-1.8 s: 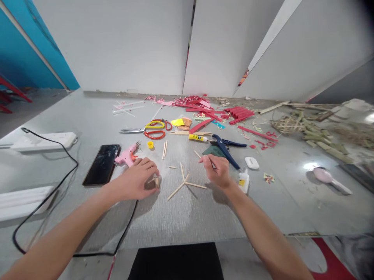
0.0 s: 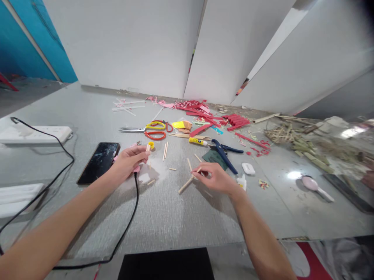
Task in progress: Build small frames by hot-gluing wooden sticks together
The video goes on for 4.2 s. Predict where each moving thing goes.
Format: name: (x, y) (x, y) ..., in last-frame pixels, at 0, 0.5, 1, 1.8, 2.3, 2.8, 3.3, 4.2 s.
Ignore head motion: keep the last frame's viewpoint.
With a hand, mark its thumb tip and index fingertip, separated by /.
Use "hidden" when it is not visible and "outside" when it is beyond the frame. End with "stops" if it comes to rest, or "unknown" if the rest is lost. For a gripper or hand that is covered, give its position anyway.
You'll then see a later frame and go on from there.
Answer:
three-armed wooden stick frame: (193, 177) (199, 173) (212, 175) stops
small bundle of short wooden sticks: (148, 149) (148, 151) (152, 155) (154, 159) (154, 161) (156, 159) (151, 154) (151, 156)
left hand: (152, 154)/(150, 152) (153, 154)/(149, 154) (155, 158)/(153, 156) (156, 162)/(155, 165) (155, 163)/(152, 167) (156, 162)/(157, 161) (151, 156)/(154, 158) (154, 159)/(154, 161)
right hand: (193, 174)/(192, 177) (198, 170)/(196, 163) (180, 186)/(176, 185) (181, 181)/(181, 183) (178, 182)/(179, 171) (184, 175)/(181, 169) (175, 180)/(171, 180) (180, 180)/(174, 177)

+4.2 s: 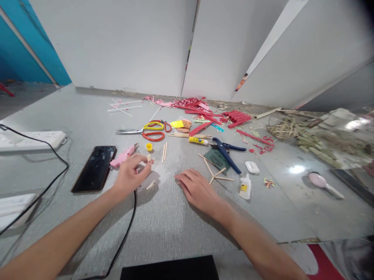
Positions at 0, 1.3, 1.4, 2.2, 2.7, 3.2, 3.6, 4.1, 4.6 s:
small bundle of short wooden sticks: (149, 159) (150, 158) (154, 162) (168, 176) (168, 176) (167, 176) (164, 174) (166, 175) (165, 176)
left hand: (151, 162)/(152, 165) (154, 159)/(155, 161) (158, 164)/(158, 165) (170, 179)/(171, 178) (171, 180)/(172, 181) (172, 181)/(171, 181) (171, 176)/(168, 178) (172, 178)/(172, 178) (168, 179)/(168, 180)
right hand: (180, 183)/(174, 180) (185, 179)/(174, 177) (181, 178)/(176, 177) (176, 179)/(177, 178) (175, 179)/(176, 178) (180, 173)/(181, 172) (180, 174)/(180, 174) (176, 176)/(178, 176) (175, 181)/(176, 183)

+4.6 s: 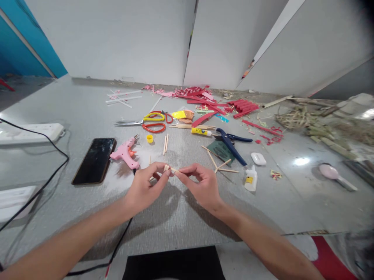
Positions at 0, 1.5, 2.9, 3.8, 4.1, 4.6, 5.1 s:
left hand: (169, 171)/(170, 172) (167, 168)/(169, 171) (168, 170)/(171, 174) (166, 175)/(167, 179) (166, 173)/(167, 178) (167, 170)/(170, 172) (174, 174)/(171, 175)

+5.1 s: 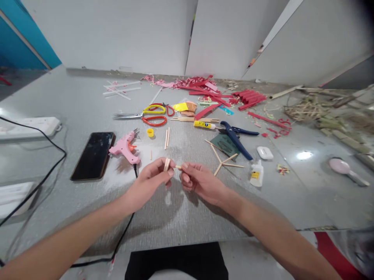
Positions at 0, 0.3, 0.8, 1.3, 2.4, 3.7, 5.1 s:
small bundle of short wooden sticks: (167, 164) (162, 169) (156, 173) (158, 181) (159, 183) (157, 178) (171, 171)
short wooden stick: (178, 167) (177, 169) (176, 168) (175, 179) (176, 182) (178, 183) (177, 171)
left hand: (175, 169)/(173, 171) (178, 172)/(177, 169) (174, 173)/(173, 175) (175, 183)/(171, 185) (174, 188)/(170, 191) (166, 177)/(164, 172) (174, 173)/(179, 160)
right hand: (181, 163)/(184, 176) (179, 164)/(182, 180) (177, 171)/(172, 167) (181, 182)/(174, 179) (180, 182)/(175, 183) (187, 174)/(182, 175) (179, 174)/(173, 172)

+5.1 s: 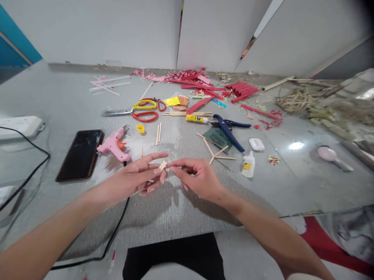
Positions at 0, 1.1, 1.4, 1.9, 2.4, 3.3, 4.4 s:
small bundle of short wooden sticks: (162, 166) (163, 173) (164, 175) (167, 170) (166, 173) (167, 178) (169, 167)
short wooden stick: (168, 166) hidden hidden (172, 175) hidden hidden hidden
left hand: (165, 169)/(170, 155) (165, 182)/(175, 167) (167, 182)/(179, 176) (171, 176)/(180, 167) (170, 170)/(175, 179) (171, 174)/(174, 184) (169, 173)/(173, 177)
right hand: (170, 169)/(165, 168) (168, 174)/(165, 180) (169, 174)/(164, 177) (171, 170)/(168, 172) (175, 171)/(167, 165) (175, 172)/(169, 174) (173, 169)/(168, 170)

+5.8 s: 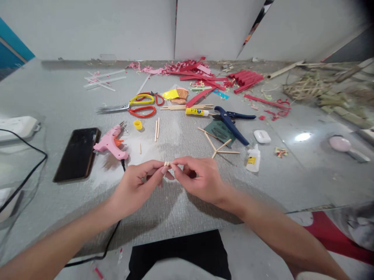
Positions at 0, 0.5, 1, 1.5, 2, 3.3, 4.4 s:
small bundle of short wooden sticks: (167, 165) (165, 163) (165, 166) (162, 161) (162, 168) (166, 166) (166, 173)
short wooden stick: hidden hidden hidden (173, 169) (166, 202) (170, 166) (169, 169)
left hand: (167, 169)/(171, 173) (165, 166)/(170, 172) (168, 171)/(170, 180) (164, 162)/(167, 169) (163, 166)/(167, 176) (166, 171)/(170, 176) (167, 172)/(168, 184)
right hand: (172, 167)/(169, 166) (170, 166)/(166, 161) (168, 166)/(167, 168) (175, 172)/(175, 172) (163, 200)/(166, 201) (172, 168)/(168, 169) (170, 171)/(166, 169)

